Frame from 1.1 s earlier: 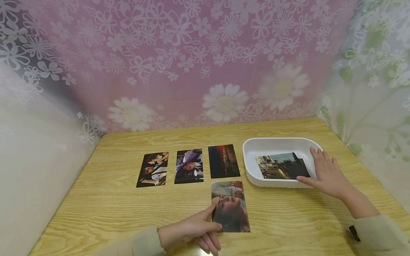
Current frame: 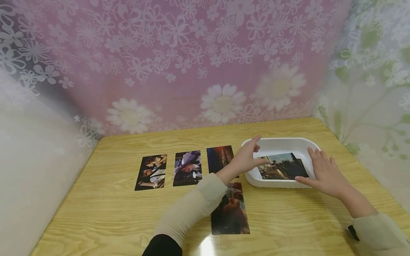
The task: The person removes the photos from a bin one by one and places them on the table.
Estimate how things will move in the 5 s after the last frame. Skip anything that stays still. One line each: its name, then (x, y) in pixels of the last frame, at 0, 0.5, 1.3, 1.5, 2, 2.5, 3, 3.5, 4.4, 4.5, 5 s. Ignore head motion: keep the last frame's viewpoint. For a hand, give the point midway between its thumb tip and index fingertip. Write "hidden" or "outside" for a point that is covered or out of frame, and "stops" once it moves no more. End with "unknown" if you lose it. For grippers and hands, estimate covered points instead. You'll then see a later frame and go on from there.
outdoor scene photo with blue sky: (279, 166) (280, 166) (280, 162) (282, 160) (283, 162) (282, 159) (258, 138) (215, 175) (186, 212) stops
left hand: (270, 147) (279, 160) (275, 161) (276, 161) (279, 158) (275, 152) (243, 140) (211, 179) (184, 216) stops

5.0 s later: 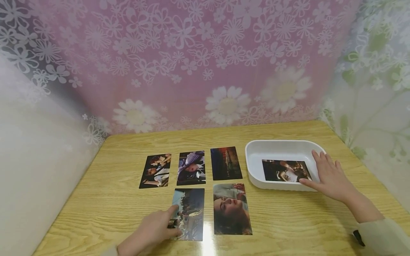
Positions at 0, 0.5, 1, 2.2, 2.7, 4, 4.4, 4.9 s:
photo of a dancing couple: (286, 171) (286, 171) (286, 171) (288, 171) (289, 171) (290, 168) (266, 142) (181, 177)
left hand: (186, 217) (226, 181) (271, 159) (285, 167) (284, 168) (282, 160) (253, 145) (171, 181)

